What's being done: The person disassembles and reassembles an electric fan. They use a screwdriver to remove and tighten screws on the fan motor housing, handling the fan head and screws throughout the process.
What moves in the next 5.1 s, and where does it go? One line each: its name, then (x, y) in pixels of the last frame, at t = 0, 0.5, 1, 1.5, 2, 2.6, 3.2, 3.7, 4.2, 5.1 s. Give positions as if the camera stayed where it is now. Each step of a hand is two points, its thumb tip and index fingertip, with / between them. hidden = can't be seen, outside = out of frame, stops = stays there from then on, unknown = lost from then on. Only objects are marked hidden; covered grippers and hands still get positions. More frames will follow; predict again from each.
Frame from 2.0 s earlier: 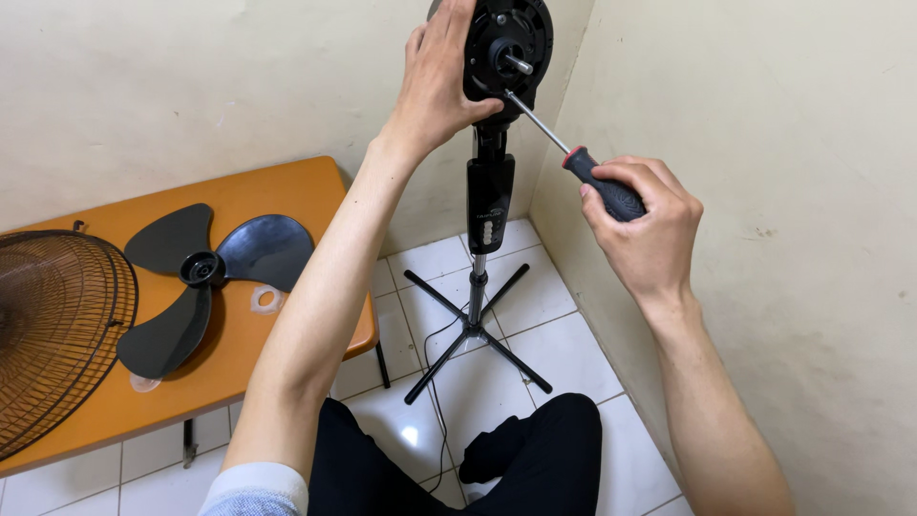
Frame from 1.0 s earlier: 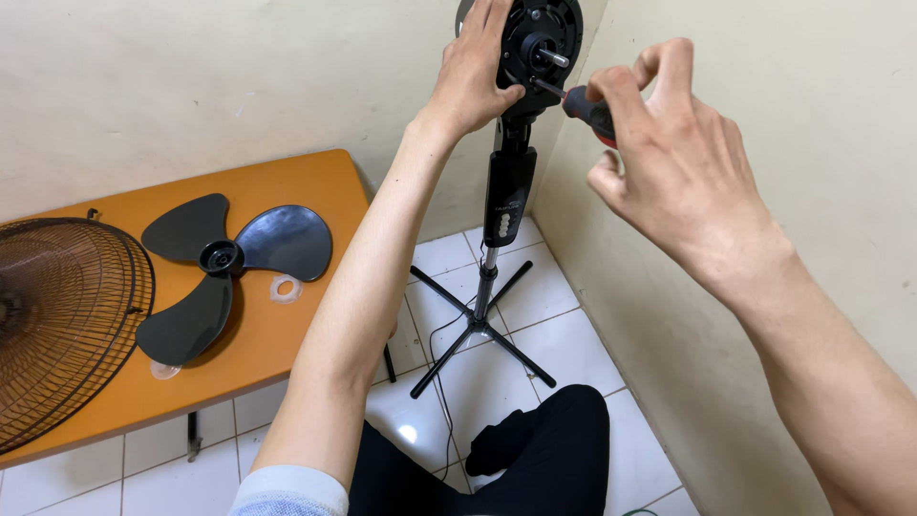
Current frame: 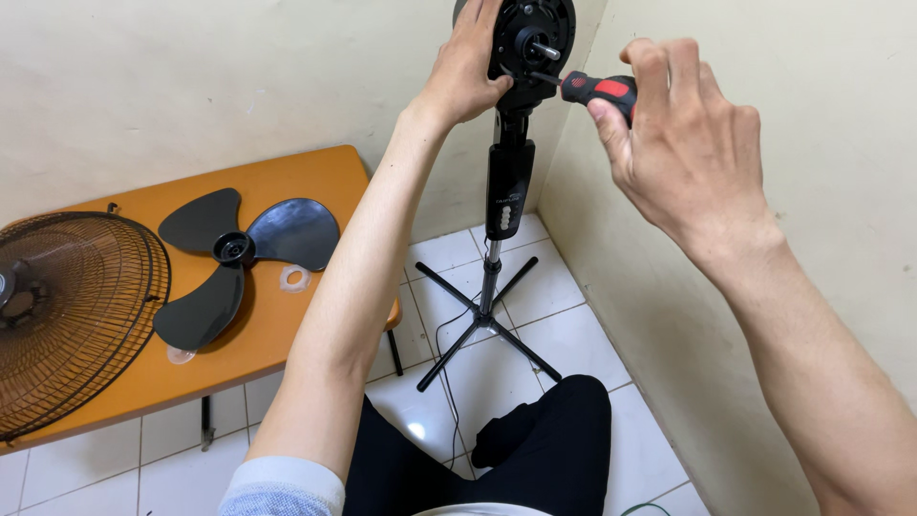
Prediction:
left hand: (508, 83)/outside (506, 79)/outside (505, 78)/outside (504, 78)/outside (502, 76)/outside (502, 77)/outside (499, 75)/outside (498, 76)/outside (498, 73)/(495, 21) (495, 81)/outside
right hand: (601, 115)/(641, 66) (610, 119)/(629, 73) (617, 126)/(632, 77) (604, 138)/(627, 89) (601, 118)/(634, 92) (583, 133)/(613, 90) (594, 134)/(609, 88) (588, 134)/(602, 96) (604, 140)/(600, 104) (583, 122)/(609, 99)

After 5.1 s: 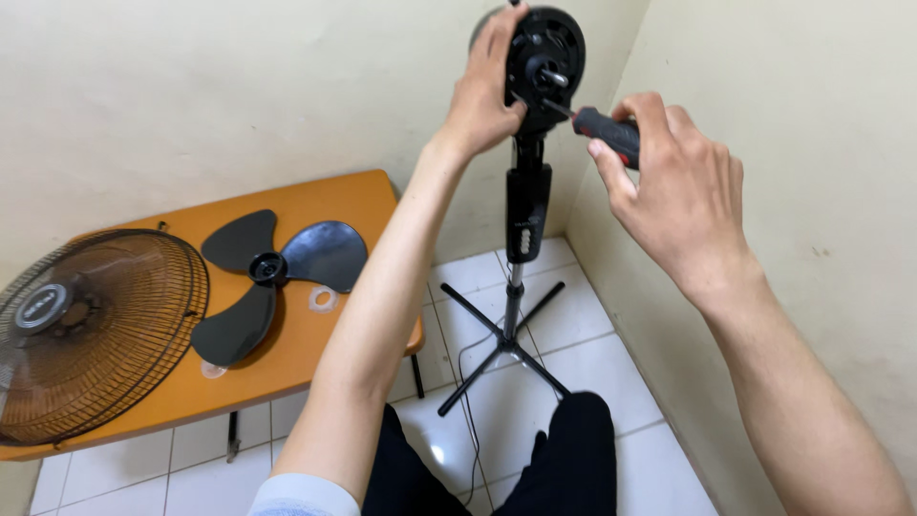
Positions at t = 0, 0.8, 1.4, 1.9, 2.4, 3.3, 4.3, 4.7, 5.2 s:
black and red screwdriver: (595, 125) (587, 135) (583, 140) (598, 139) (593, 124) (605, 139) (629, 115) (637, 115) (639, 104)
right hand: (600, 148)/(626, 127) (610, 173)/(607, 133) (618, 169)/(610, 142) (611, 169)/(643, 137) (598, 141)/(623, 131) (615, 155)/(633, 147) (640, 132)/(647, 118) (647, 130)/(661, 116) (647, 128)/(661, 101)

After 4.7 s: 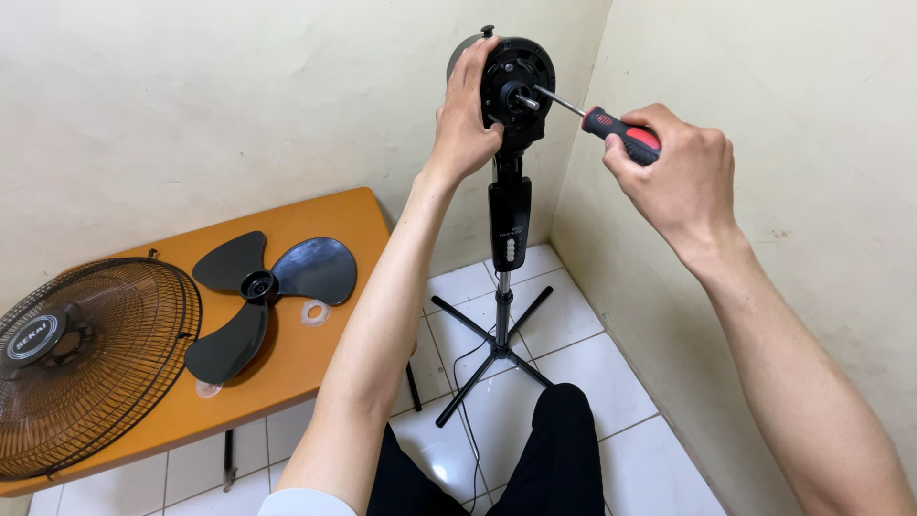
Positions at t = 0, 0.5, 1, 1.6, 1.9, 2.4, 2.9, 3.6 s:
black and red screwdriver: (603, 125) (603, 115) (588, 110) (593, 97) (591, 106) (588, 113) (632, 101) (568, 136)
left hand: (489, 125)/(493, 39) (489, 126)/(494, 39) (489, 128)/(496, 41) (489, 128)/(494, 42) (486, 126)/(495, 41) (484, 108)/(490, 43) (479, 125)/(494, 41) (475, 105)/(497, 41)
right hand: (613, 138)/(624, 125) (612, 136)/(623, 111) (588, 124)/(623, 89) (593, 116)/(635, 64) (596, 131)/(621, 79) (587, 133)/(625, 92) (653, 138)/(692, 110) (584, 155)/(615, 134)

